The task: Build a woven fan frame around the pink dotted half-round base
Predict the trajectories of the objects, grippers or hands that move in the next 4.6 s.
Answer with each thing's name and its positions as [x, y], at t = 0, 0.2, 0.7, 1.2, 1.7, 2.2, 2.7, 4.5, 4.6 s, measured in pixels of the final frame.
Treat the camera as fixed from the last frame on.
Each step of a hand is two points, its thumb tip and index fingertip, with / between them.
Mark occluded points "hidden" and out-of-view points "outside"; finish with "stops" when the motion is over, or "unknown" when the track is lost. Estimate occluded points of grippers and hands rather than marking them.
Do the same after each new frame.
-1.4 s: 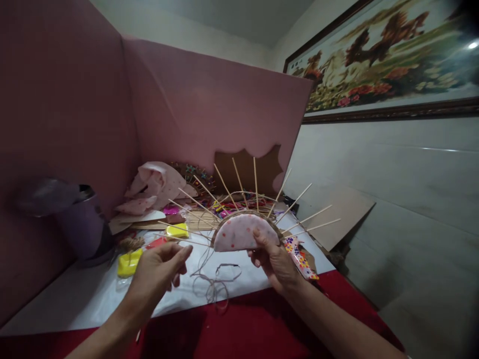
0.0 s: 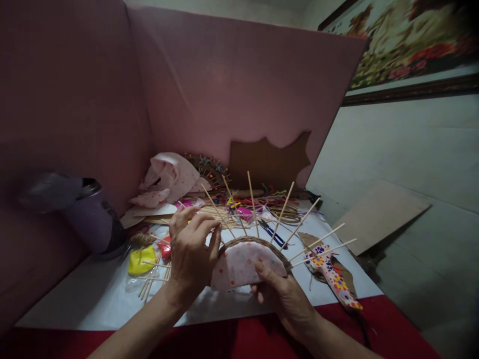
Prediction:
pink dotted half-round fan base with sticks: [249, 254] [249, 255] [249, 251] [248, 254] [246, 255] [245, 255] [243, 254] [231, 251] [232, 252]
floral patterned glue gun: [331, 272] [331, 272] [331, 272] [331, 272] [331, 272] [331, 272] [331, 272] [351, 249] [340, 247]
thin jute twine: [220, 227] [219, 228] [212, 235] [211, 232] [209, 232] stops
left hand: [219, 227]/[221, 227] [212, 226]/[216, 221] [211, 235]/[213, 230] [209, 232]/[210, 231] [207, 230]/[209, 230] [208, 233]/[209, 233] [205, 233]/[209, 236] stops
right hand: [255, 262]/[250, 268] [256, 261]/[251, 263] [260, 258]/[257, 260] [258, 260]/[253, 268] [258, 258]/[252, 269] [258, 258]/[249, 265] [257, 260]/[250, 264] [349, 260]/[349, 255] unknown

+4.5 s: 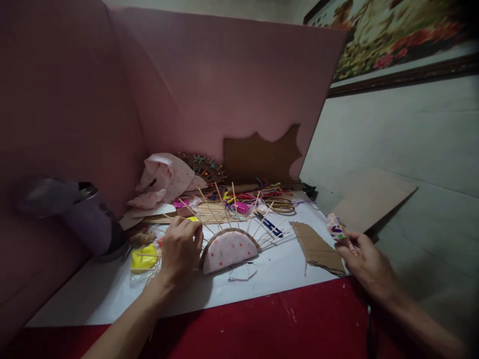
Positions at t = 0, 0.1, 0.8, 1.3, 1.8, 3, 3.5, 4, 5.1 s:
pink dotted half-round fan base with sticks: [228, 242] [230, 243] [221, 248] [218, 249] [218, 249] [227, 244] [230, 242] [229, 245] [236, 246]
floral patterned glue gun: [339, 231] [328, 230] [230, 222] [227, 221] [225, 222] [290, 191] [326, 248] [324, 262] [324, 262]

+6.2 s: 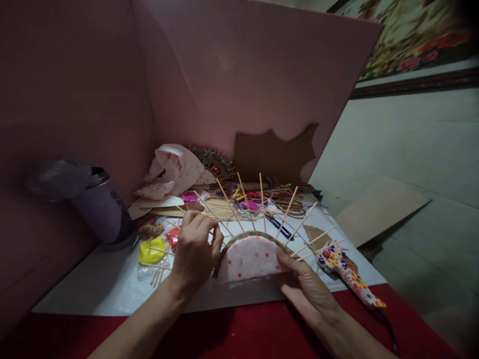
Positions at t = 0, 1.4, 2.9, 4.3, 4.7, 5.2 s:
left hand: [217, 226]/[220, 234] [218, 226]/[221, 232] [219, 227]/[222, 232] [218, 228]/[221, 227] [218, 227]/[220, 222] [214, 224]/[218, 214]

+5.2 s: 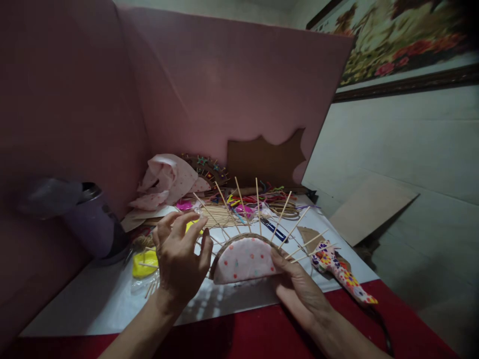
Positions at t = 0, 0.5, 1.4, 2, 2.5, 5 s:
pink dotted half-round fan base with sticks: [245, 250] [247, 249] [247, 250] [248, 250] [252, 242] [211, 224]
thin jute twine: [209, 229] [215, 228] [221, 229] [219, 229] [202, 249] [247, 293]
left hand: [206, 232]/[209, 222] [211, 233]/[216, 227] [218, 236]/[222, 228] [213, 235]/[219, 223] [198, 227]/[202, 231] [220, 243]/[222, 240]
right hand: [271, 253]/[264, 243] [274, 250]/[267, 241] [273, 251]/[264, 240] [273, 252]/[267, 242] [278, 248]/[279, 240] [241, 252]/[236, 240]

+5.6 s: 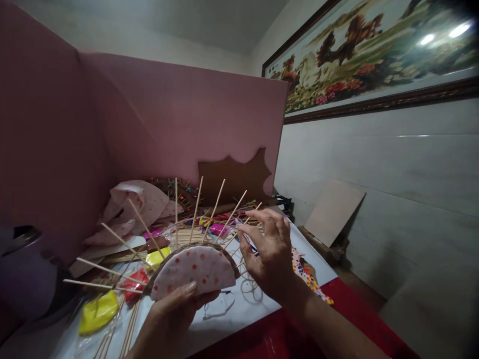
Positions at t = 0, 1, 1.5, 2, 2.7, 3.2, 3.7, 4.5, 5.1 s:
pink dotted half-round fan base with sticks: [194, 262] [198, 265] [196, 263] [196, 264] [173, 249] [173, 249] [170, 248] [170, 250] [197, 265]
thin jute twine: [249, 279] [251, 272] [250, 277] [250, 278] [237, 275] [244, 286] [259, 277] [251, 272] [252, 266]
left hand: [198, 284]/[202, 274] [201, 286]/[208, 270] [200, 284]/[201, 269] [199, 284]/[200, 263] [175, 270]/[168, 241] [172, 269]/[166, 240] [171, 268]/[164, 241] [174, 267]/[167, 241] [199, 283]/[203, 267]
right hand: [242, 233]/[238, 228] [250, 232]/[247, 230] [246, 238]/[244, 239] [246, 238]/[244, 241] [248, 241]/[246, 242] [237, 249]/[238, 261] [251, 242]/[252, 263] [257, 238]/[254, 240] [249, 242]/[247, 237]

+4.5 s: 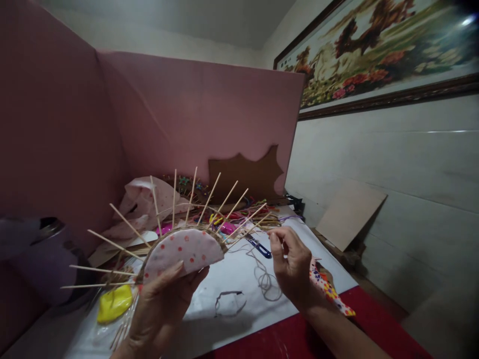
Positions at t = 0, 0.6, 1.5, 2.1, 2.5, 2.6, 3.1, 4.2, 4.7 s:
pink dotted half-round fan base with sticks: [182, 246] [207, 264] [182, 266] [203, 310] [207, 308] stops
floral patterned glue gun: [326, 286] [326, 286] [326, 286] [326, 286] [326, 286] [326, 286] [322, 281] [264, 241] [269, 244]
thin jute twine: [265, 274] [266, 268] [267, 286] [259, 282] stops
left hand: [186, 264]/[178, 237] [211, 281]/[215, 265] [192, 283]/[190, 263] [204, 329]/[200, 323] outside/[213, 350] [212, 322]/[208, 314] [212, 253]/[209, 249] [223, 273]/[229, 272] [224, 274]/[229, 272]
right hand: [272, 239]/[268, 241] [263, 242]/[262, 238] [272, 249]/[272, 271] [304, 279]/[309, 303] [308, 286]/[314, 297] [312, 280]/[312, 278] [320, 296]/[323, 277] [263, 243]/[254, 252] [261, 247]/[257, 261]

